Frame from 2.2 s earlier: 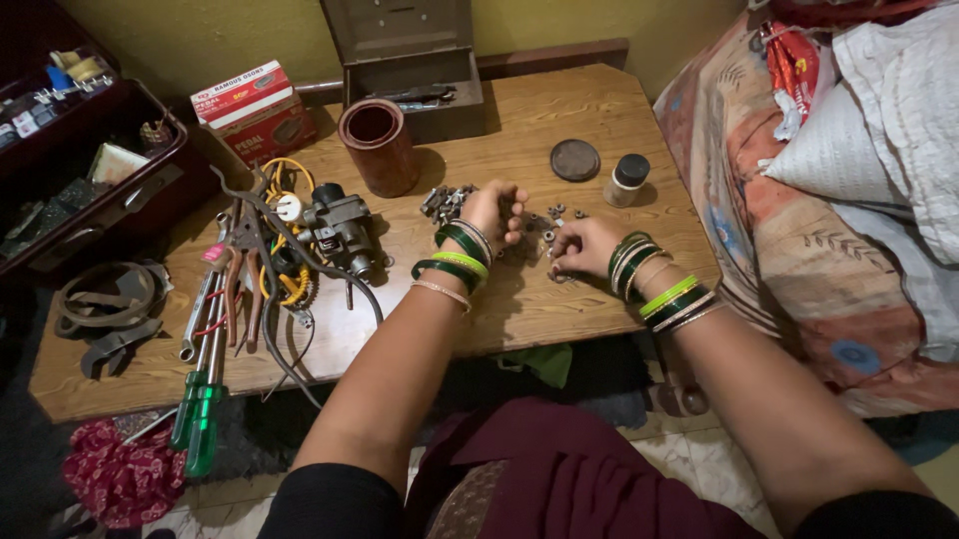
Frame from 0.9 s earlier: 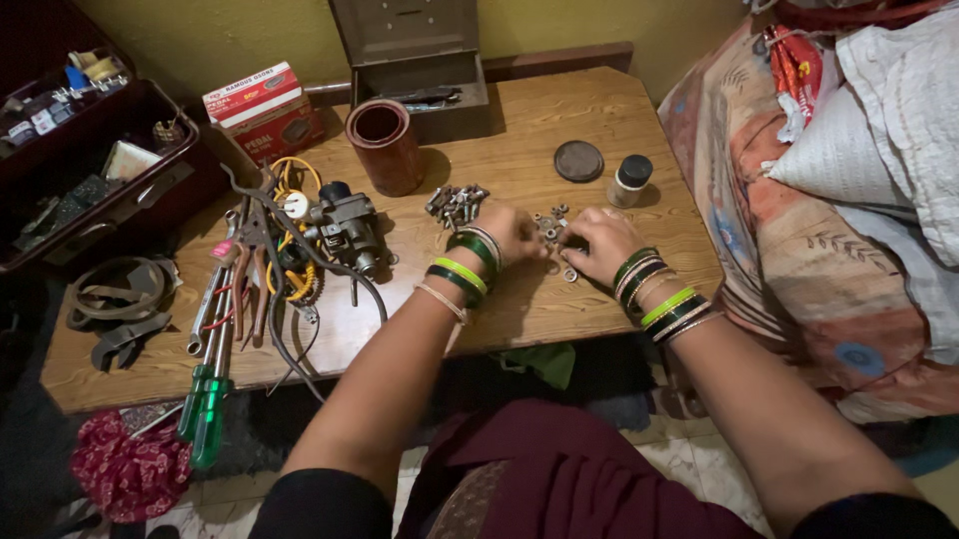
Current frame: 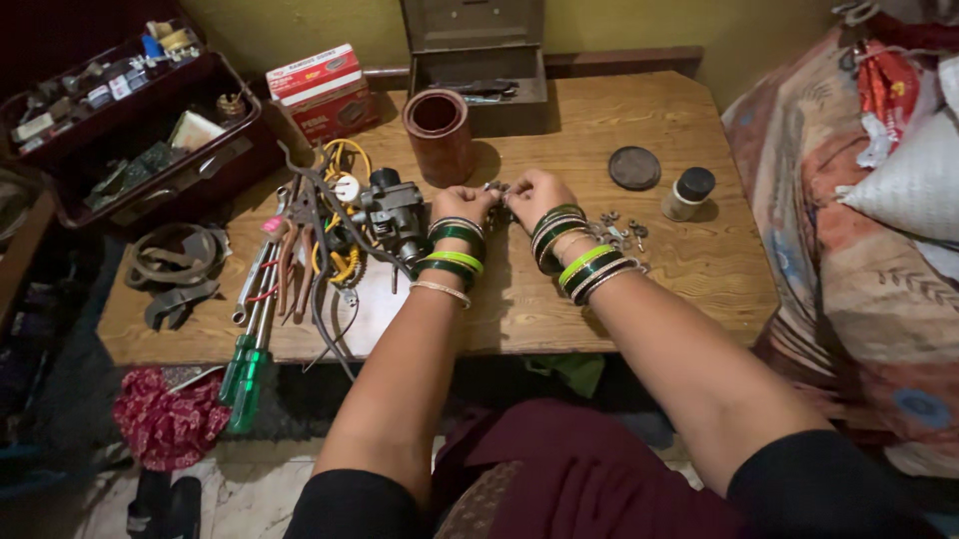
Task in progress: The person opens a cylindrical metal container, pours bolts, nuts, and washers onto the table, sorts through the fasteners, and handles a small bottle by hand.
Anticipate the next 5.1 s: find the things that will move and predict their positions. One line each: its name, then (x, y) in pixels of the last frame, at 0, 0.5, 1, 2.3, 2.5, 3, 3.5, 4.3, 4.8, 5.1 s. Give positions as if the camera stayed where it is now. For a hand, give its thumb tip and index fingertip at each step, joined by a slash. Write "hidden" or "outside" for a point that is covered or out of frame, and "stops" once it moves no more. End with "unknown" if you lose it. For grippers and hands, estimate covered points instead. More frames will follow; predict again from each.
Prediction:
left hand: (495, 192)/(487, 203) (486, 184)/(476, 202) (562, 237)/(549, 239) (577, 266)/(566, 262) (568, 247)/(565, 252) (558, 264)/(534, 259) (552, 234)/(536, 241) (583, 216)/(586, 228) (599, 212)/(588, 217) (580, 192)/(573, 193)
right hand: (506, 197)/(514, 196) (524, 194)/(522, 192) (617, 196)/(619, 193) (610, 276)/(632, 216) (625, 261)/(647, 211) (643, 252)/(654, 217) (641, 257)/(654, 218) (647, 248)/(652, 212) (650, 241)/(658, 208) (652, 240)/(660, 206)

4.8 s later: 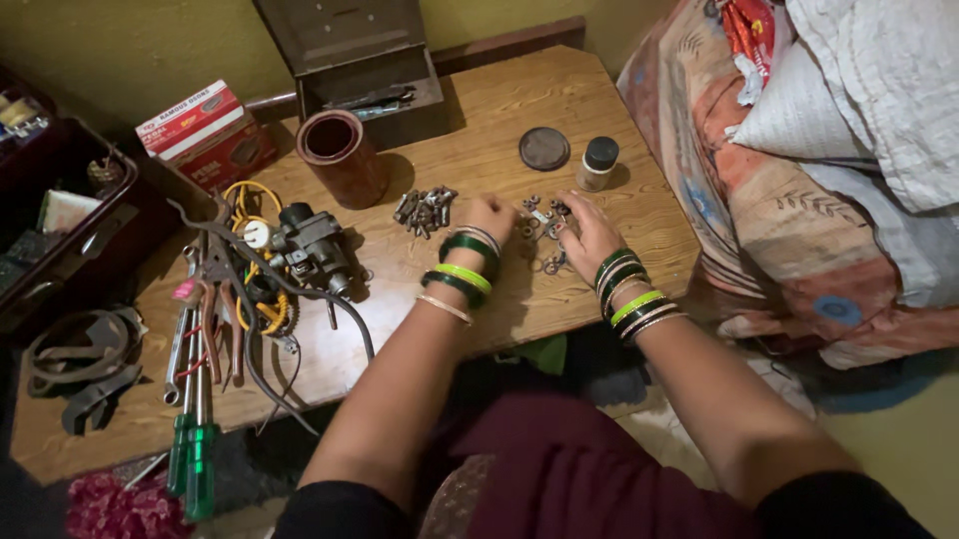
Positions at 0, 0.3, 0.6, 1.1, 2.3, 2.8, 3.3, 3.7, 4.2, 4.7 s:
left hand: (513, 208)/(505, 215) (493, 191)/(488, 193) (504, 168)/(505, 169) (494, 178)/(506, 168) (509, 168)/(506, 160) (497, 159)/(494, 155) (490, 145)/(487, 144) (498, 147)/(485, 145) (507, 158)/(503, 156) (500, 170)/(505, 166)

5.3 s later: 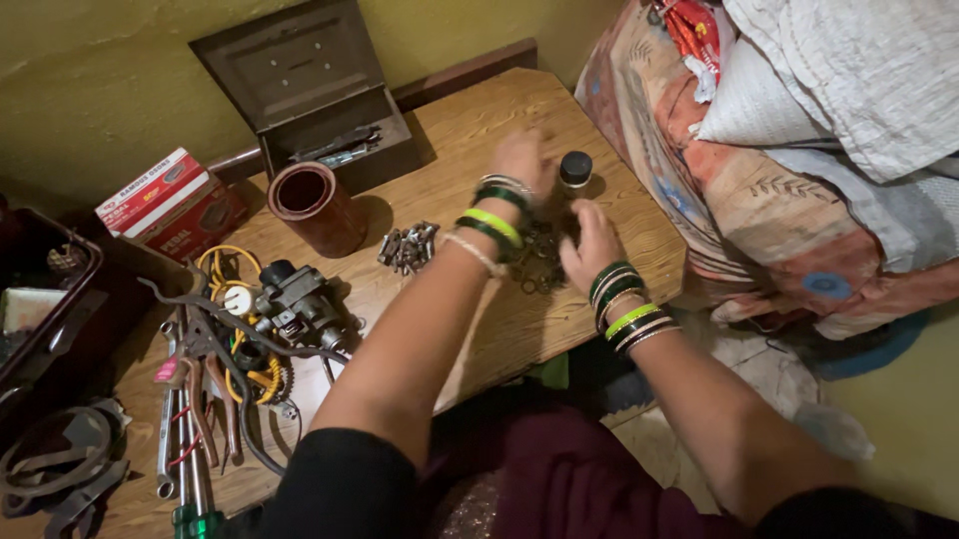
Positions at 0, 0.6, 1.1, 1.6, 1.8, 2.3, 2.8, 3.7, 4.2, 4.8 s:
small white plastic bottle: (572, 181) (578, 217) (579, 223) (580, 220) (578, 222) (580, 221) (582, 223) (576, 215) (577, 217) (556, 217)
black bottle cap: (575, 166) (575, 199) (576, 209) (575, 206) (572, 203) (572, 205) (574, 202) hidden hidden (451, 196)
left hand: (549, 163)/(542, 139) (569, 216)/(586, 185) (580, 185)/(547, 198) (580, 187)/(551, 197) (581, 216)/(588, 188) (571, 218)/(581, 194) (585, 188)/(547, 190) (475, 168)/(472, 162) (481, 185)/(474, 172) (530, 182)/(545, 189)
right hand: (565, 239)/(570, 205) (566, 225)/(594, 188) (573, 231)/(596, 195) (560, 231)/(591, 200) (568, 236)/(591, 198) (561, 235)/(591, 198) (560, 228)/(590, 196) (562, 231)/(591, 202) (560, 233)/(587, 201) (562, 233)/(547, 187)

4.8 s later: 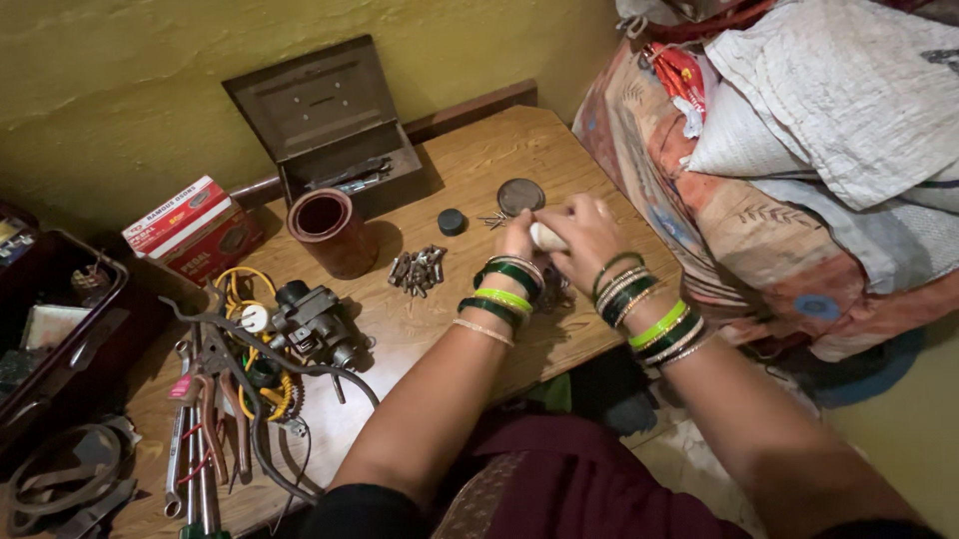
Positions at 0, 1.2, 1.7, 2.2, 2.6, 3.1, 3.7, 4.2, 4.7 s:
small white plastic bottle: (550, 237) (531, 226) (579, 208) (546, 231) (539, 236) (589, 210) (577, 229) (570, 232) (570, 232)
handful of small dark screws: hidden (522, 265) (520, 267) (517, 269) (524, 276) (521, 272) (547, 266) (531, 270) (531, 270)
left hand: (526, 208)/(541, 215) (509, 221)/(534, 213) (522, 231)/(529, 235) (509, 225)/(529, 236) (518, 238)/(538, 244) (520, 238)/(534, 244) (547, 276)/(542, 266) (533, 289)/(540, 269) (508, 268)/(517, 259)
right hand: (557, 252)/(542, 210) (525, 231)/(525, 185) (589, 210)/(583, 209) (554, 244)/(558, 204) (541, 254)/(527, 211) (588, 220)/(591, 216) (564, 250)/(585, 215) (591, 251)/(603, 231) (541, 282)/(528, 257)

